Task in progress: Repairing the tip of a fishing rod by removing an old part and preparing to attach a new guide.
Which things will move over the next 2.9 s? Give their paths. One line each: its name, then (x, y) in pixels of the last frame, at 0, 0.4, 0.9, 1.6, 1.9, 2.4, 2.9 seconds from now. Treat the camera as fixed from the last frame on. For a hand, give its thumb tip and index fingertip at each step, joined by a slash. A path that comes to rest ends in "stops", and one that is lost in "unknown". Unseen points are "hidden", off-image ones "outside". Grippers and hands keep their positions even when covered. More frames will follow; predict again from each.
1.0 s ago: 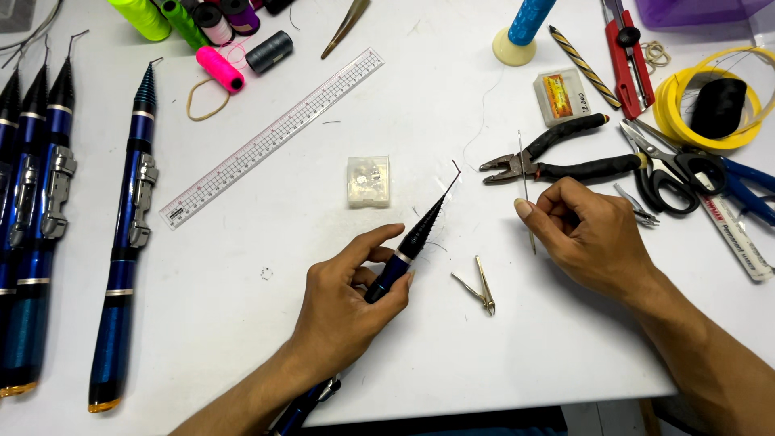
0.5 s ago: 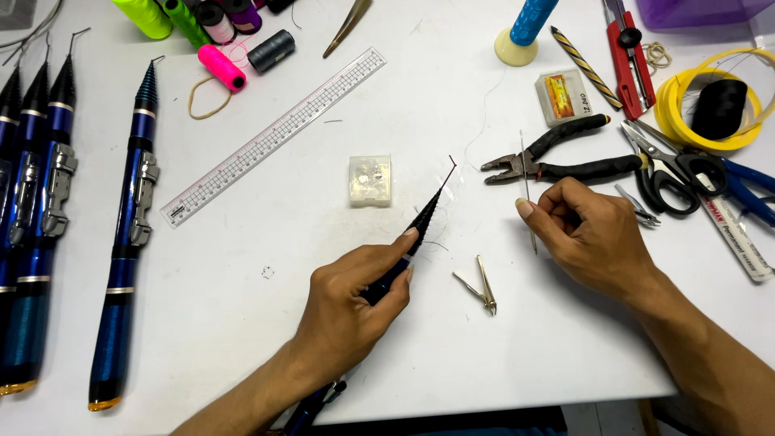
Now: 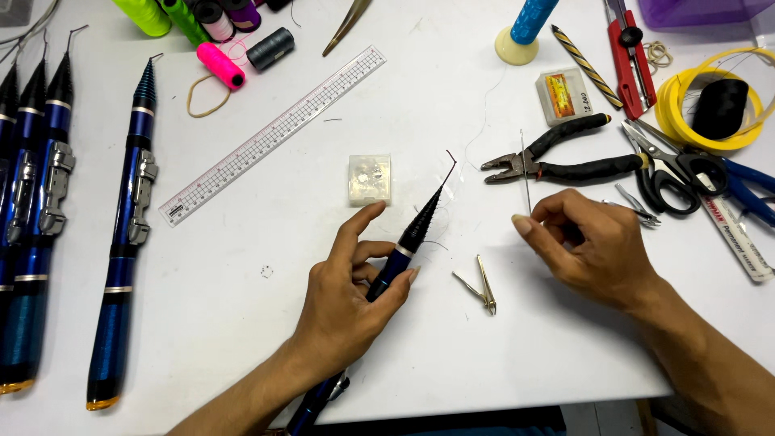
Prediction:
metal nail clipper: (483, 292) (483, 292) (477, 279) (450, 205) (434, 214) (433, 216) (433, 221)
left hand: (409, 277)/(382, 207) (417, 278)/(393, 219) (419, 280)/(407, 232) (420, 278)/(412, 227) stops
right hand: (521, 223)/(539, 226) (465, 311)/(483, 282) (478, 291)/(482, 284) (459, 232)/(445, 163) (448, 240)/(430, 195) (447, 242)/(430, 202) (450, 244)/(433, 207)

